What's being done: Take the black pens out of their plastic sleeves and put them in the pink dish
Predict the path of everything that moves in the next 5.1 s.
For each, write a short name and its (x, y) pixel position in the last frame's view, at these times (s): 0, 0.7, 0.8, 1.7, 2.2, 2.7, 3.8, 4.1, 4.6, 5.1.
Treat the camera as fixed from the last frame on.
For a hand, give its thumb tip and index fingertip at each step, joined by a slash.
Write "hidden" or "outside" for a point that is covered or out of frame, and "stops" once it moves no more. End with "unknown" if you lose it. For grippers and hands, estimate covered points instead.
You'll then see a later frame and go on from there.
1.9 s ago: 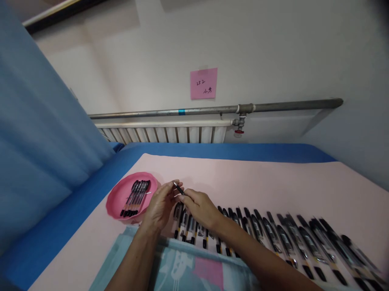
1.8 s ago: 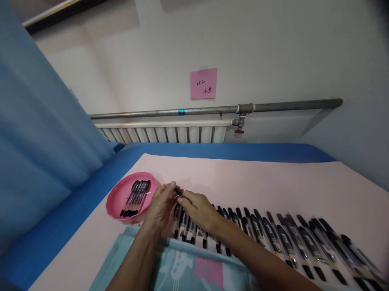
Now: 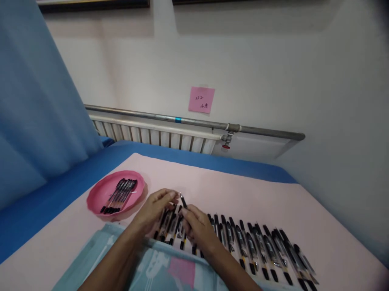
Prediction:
black gel pen: (185, 205) (191, 203) (185, 207) (185, 213) (185, 212) (187, 213) (123, 182) (117, 194) stops
clear pen cap with black clip: hidden (158, 205) (160, 196) (178, 202) (173, 197) (175, 198) hidden hidden hidden hidden
clear pen barrel with black grip: hidden (162, 218) (162, 218) (162, 218) (162, 218) (162, 218) (162, 218) (162, 218) (159, 217) (183, 214)
left hand: (174, 194)/(175, 197) (161, 208)/(159, 208) (164, 198)/(163, 197) (182, 204)/(182, 201) (177, 196)/(176, 194) (181, 197)/(178, 202) (132, 185)/(129, 186) (160, 198)/(160, 199) (161, 209)/(159, 214) (185, 209)/(181, 214)
right hand: (183, 208)/(184, 218) (187, 207)/(191, 219) (182, 214)/(188, 226) (182, 218)/(182, 227) (183, 221)/(185, 230) (184, 222)/(183, 230) (178, 228)/(174, 229) (180, 226)/(174, 227) (180, 228)/(174, 229) (181, 220)/(178, 220)

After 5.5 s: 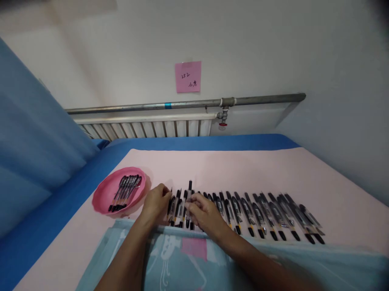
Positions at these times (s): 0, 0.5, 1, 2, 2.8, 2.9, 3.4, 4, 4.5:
clear pen barrel with black grip: (189, 202) (187, 204) (183, 215) (178, 214) (178, 215) (178, 215) (183, 213) stops
thin black ink refill: (170, 202) (165, 195) (161, 179) (158, 179) (158, 179) (158, 179) (176, 194) (179, 191) (177, 191)
left hand: (170, 191)/(170, 194) (165, 200)/(164, 203) (164, 181)/(165, 178) (162, 179)/(161, 176) (162, 178)/(161, 177) (162, 178)/(161, 176) (174, 192)/(178, 192) (171, 217)/(167, 215) (171, 216)/(167, 222)
right hand: (187, 203)/(189, 206) (185, 206)/(186, 208) (181, 216)/(181, 217) (181, 221)/(182, 225) (182, 222)/(185, 226) (181, 221)/(185, 226) (183, 216)/(182, 216) stops

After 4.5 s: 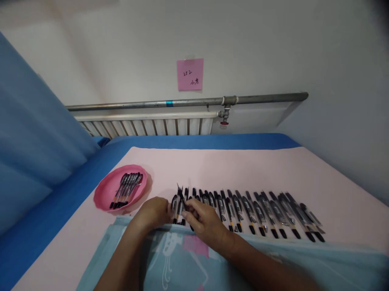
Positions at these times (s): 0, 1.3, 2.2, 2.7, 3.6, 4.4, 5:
small silver pen tip: hidden (171, 188) (179, 190) stops
left hand: (172, 214)/(168, 220) (171, 184)/(172, 184) (180, 187)/(181, 187) (183, 186)/(183, 190) (182, 185)/(181, 188) (181, 184)/(179, 189) (183, 185)/(185, 187)

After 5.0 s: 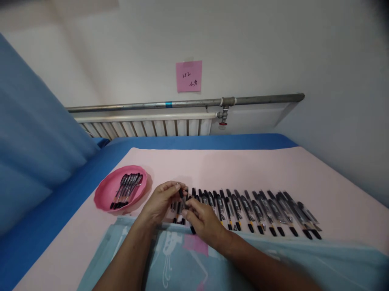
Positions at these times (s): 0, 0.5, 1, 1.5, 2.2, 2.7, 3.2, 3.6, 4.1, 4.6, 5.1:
clear pen barrel with black grip: (186, 209) (185, 210) (188, 204) (185, 205) (182, 210) (184, 214) (184, 215) (187, 199) (115, 176) (125, 180) (120, 190)
small silver pen tip: (180, 188) (179, 188) (182, 180) (179, 184) hidden hidden hidden hidden hidden hidden hidden
clear pen cap with black clip: (174, 205) (174, 205) (174, 201) (165, 193) (171, 186) (177, 194) (177, 195) (184, 181) (115, 163) hidden hidden
left hand: (183, 185)/(185, 187) (182, 186)/(181, 188) (174, 199)/(172, 198) (170, 195)/(167, 195) (174, 185)/(174, 182) (179, 194)/(175, 194) (182, 195)/(176, 195) (188, 197)/(185, 199) (121, 171)/(121, 168) (130, 178)/(130, 179) (175, 201)/(175, 200)
right hand: (185, 211)/(186, 215) (184, 212)/(186, 216) (187, 205)/(188, 209) (184, 209)/(185, 212) (182, 214)/(183, 217) (183, 215)/(186, 219) (184, 217)/(186, 221) (186, 204)/(185, 205) (184, 208)/(181, 210) stops

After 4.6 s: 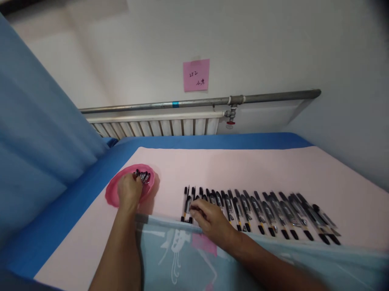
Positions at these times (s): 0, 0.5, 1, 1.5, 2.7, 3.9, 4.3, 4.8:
clear pen barrel with black grip: (135, 178) (131, 188) stops
clear pen barrel with black grip: (184, 204) (185, 203) (177, 198) (202, 199) (195, 210) (191, 212) (190, 212) (196, 209)
thin black ink refill: (187, 203) (187, 203) (187, 203) (184, 206) (178, 182) (175, 175) (174, 175) (192, 181)
left hand: (139, 176)/(139, 177) (183, 200)/(183, 199) (178, 198)/(176, 202) (190, 193)/(189, 197) (177, 190)/(178, 193) (180, 182)/(179, 179) (179, 182)/(179, 179) (179, 180)/(183, 185)
right hand: (193, 210)/(190, 213) (195, 209)/(191, 210) (194, 210)/(191, 212) (200, 196)/(200, 202) (193, 208)/(192, 210) (190, 215)/(192, 219) (190, 215)/(192, 220) (194, 207)/(194, 212)

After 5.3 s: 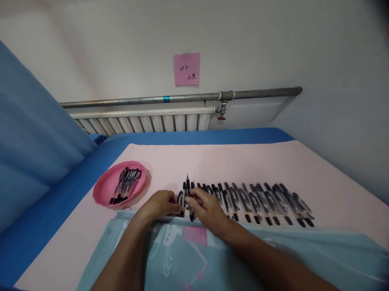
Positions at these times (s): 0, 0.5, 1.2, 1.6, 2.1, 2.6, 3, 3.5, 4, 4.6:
clear pen barrel with black grip: (189, 200) (188, 201) (188, 201) (188, 203) (183, 205) (181, 206) (184, 206) stops
thin black ink refill: (187, 178) (185, 179) (184, 181) (182, 182) (174, 189) hidden hidden hidden hidden hidden
small silver pen tip: hidden hidden hidden hidden (170, 188) (171, 190) (175, 189) (179, 188) stops
left hand: (181, 208)/(175, 208) (175, 218)/(173, 218) (177, 215)/(177, 215) (175, 203)/(174, 206) (171, 188)/(168, 187) (171, 189)/(172, 188) (177, 186)/(173, 189) (182, 184)/(175, 191) (181, 181)/(178, 188) (183, 184)/(180, 187)
right hand: (187, 198)/(188, 201) (187, 200)/(188, 203) (186, 201)/(187, 204) (186, 202)/(187, 205) (184, 208)/(189, 213) (184, 210)/(188, 215) (185, 208)/(187, 212) (185, 207)/(191, 212) (185, 205)/(189, 211) (185, 204)/(187, 210)

